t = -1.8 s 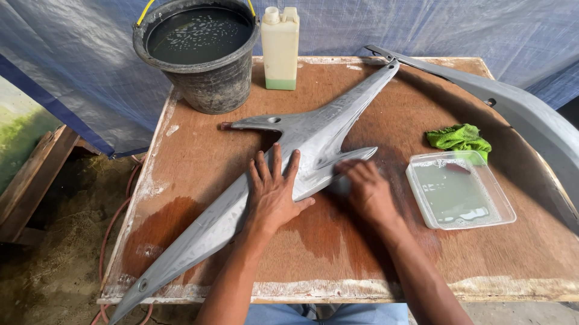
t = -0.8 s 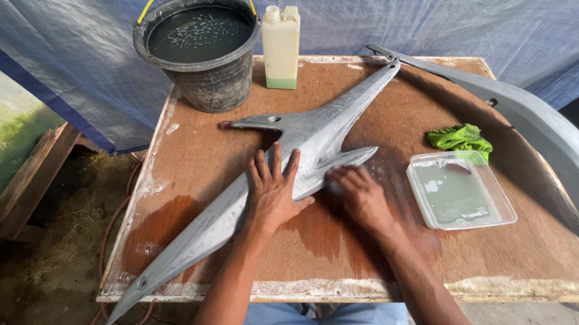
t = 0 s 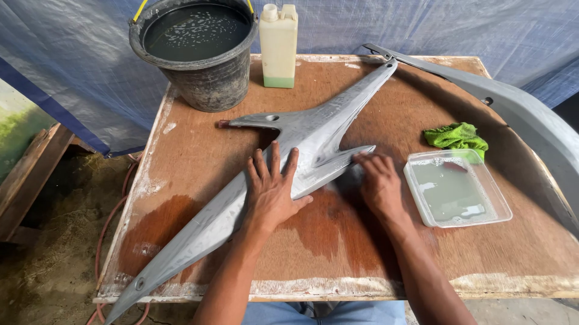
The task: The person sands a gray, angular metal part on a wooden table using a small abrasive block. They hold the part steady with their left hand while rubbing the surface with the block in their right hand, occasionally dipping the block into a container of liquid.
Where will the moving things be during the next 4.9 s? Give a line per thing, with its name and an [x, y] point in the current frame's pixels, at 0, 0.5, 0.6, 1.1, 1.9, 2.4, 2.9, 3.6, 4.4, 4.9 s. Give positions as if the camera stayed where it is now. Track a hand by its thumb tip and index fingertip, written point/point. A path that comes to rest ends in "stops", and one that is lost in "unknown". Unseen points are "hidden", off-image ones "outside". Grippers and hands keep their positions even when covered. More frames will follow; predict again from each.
small abrasive block: [359, 160] [358, 159] [336, 171] [340, 167] [369, 152] [370, 152] [370, 153] [365, 158] [432, 173] [378, 177]
right hand: [368, 167]/[353, 160] [367, 168]/[352, 158] [347, 182]/[332, 173] [350, 177]/[335, 166] [375, 153]/[364, 150] [377, 159]/[364, 151] [376, 164]/[364, 154] [374, 168]/[360, 159] [433, 185]/[426, 175] [409, 154]/[399, 142]

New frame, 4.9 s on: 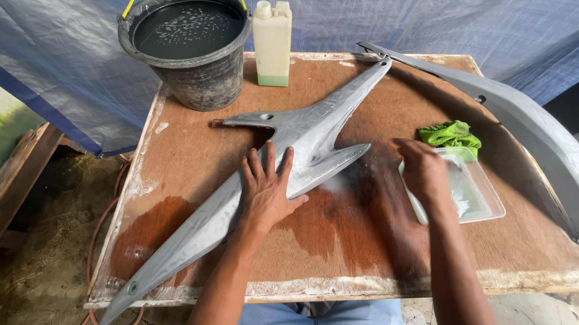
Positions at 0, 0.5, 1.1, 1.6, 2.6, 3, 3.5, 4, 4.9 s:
small abrasive block: [372, 175] [296, 180] [316, 171] [316, 170] [338, 160] [330, 165] [337, 158] [339, 160] [318, 174]
right hand: [403, 152]/[393, 140] [302, 191]/[292, 184] [324, 183]/[309, 172] [322, 187]/[310, 173] [346, 175]/[333, 162] [338, 179]/[325, 170] [343, 172]/[332, 160] [346, 175]/[335, 163] [327, 189]/[313, 177]

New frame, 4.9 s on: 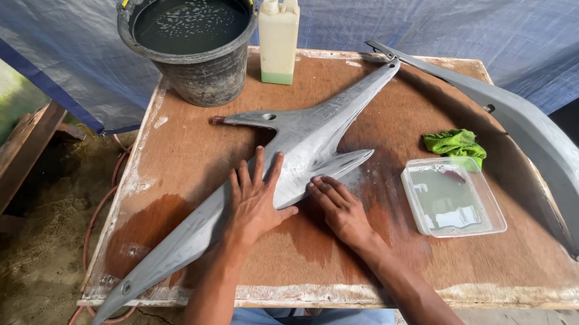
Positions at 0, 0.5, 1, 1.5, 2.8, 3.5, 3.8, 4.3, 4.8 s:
small abrasive block: [313, 183] [312, 180] [330, 172] [335, 168] [315, 181] [337, 166] [315, 182] [311, 184] [311, 185]
right hand: [322, 200]/[308, 186] [320, 196]/[304, 182] [337, 183]/[325, 172] [342, 178]/[330, 165] [327, 198]/[309, 185] [348, 178]/[331, 163] [322, 195]/[308, 183] [321, 199]/[304, 187] [319, 196]/[303, 186]

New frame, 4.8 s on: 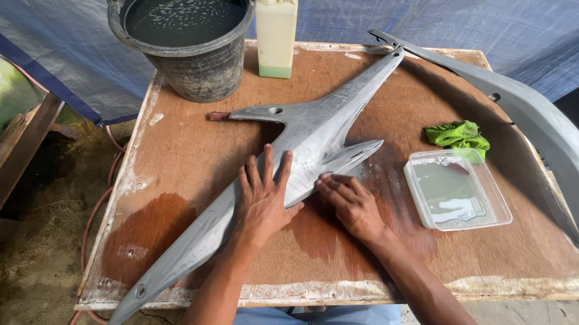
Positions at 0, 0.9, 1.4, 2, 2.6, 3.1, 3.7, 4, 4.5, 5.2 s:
small abrasive block: [322, 181] [328, 178] [330, 174] [312, 183] [326, 171] [327, 168] [340, 160] [315, 173] [314, 174] [331, 163]
right hand: [330, 191]/[314, 181] [332, 191]/[320, 179] [330, 187]/[321, 175] [325, 198]/[304, 185] [336, 182]/[321, 170] [334, 179]/[320, 167] [351, 171]/[333, 158] [325, 186]/[307, 173] [322, 186]/[306, 175] [339, 173]/[322, 161]

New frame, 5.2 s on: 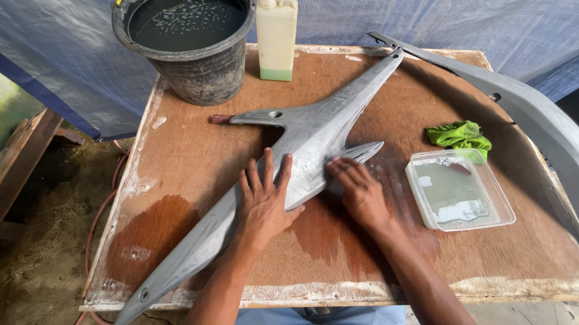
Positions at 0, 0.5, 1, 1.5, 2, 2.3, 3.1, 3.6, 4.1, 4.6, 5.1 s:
small abrasive block: [332, 165] [324, 171] [322, 171] [325, 168] [331, 164] [313, 179] [320, 173] [321, 169] [319, 169] [320, 172] [315, 181]
right hand: [339, 175]/[322, 163] [329, 181]/[316, 171] [327, 182]/[313, 173] [331, 180]/[317, 169] [338, 174]/[321, 163] [324, 191]/[306, 182] [324, 187]/[316, 177] [334, 178]/[314, 170] [329, 179]/[313, 170] [326, 183]/[315, 177] [320, 190]/[309, 186]

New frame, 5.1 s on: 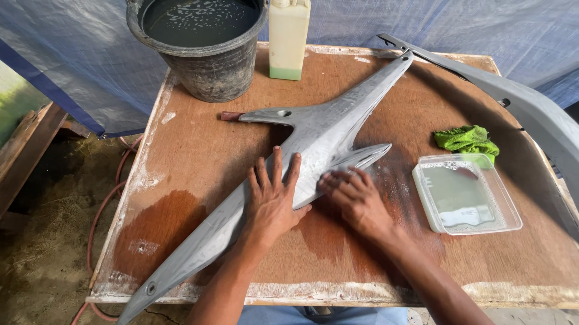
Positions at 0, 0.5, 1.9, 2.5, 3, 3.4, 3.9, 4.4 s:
small abrasive block: [325, 181] [322, 183] [323, 184] [342, 174] [343, 173] [332, 182] [329, 185] [326, 184]
right hand: [330, 190]/[318, 185] [331, 195]/[315, 188] [333, 198]/[316, 191] [347, 185]/[333, 174] [353, 180]/[338, 172] [338, 191]/[326, 186] [334, 195]/[323, 191] [330, 193]/[320, 190]

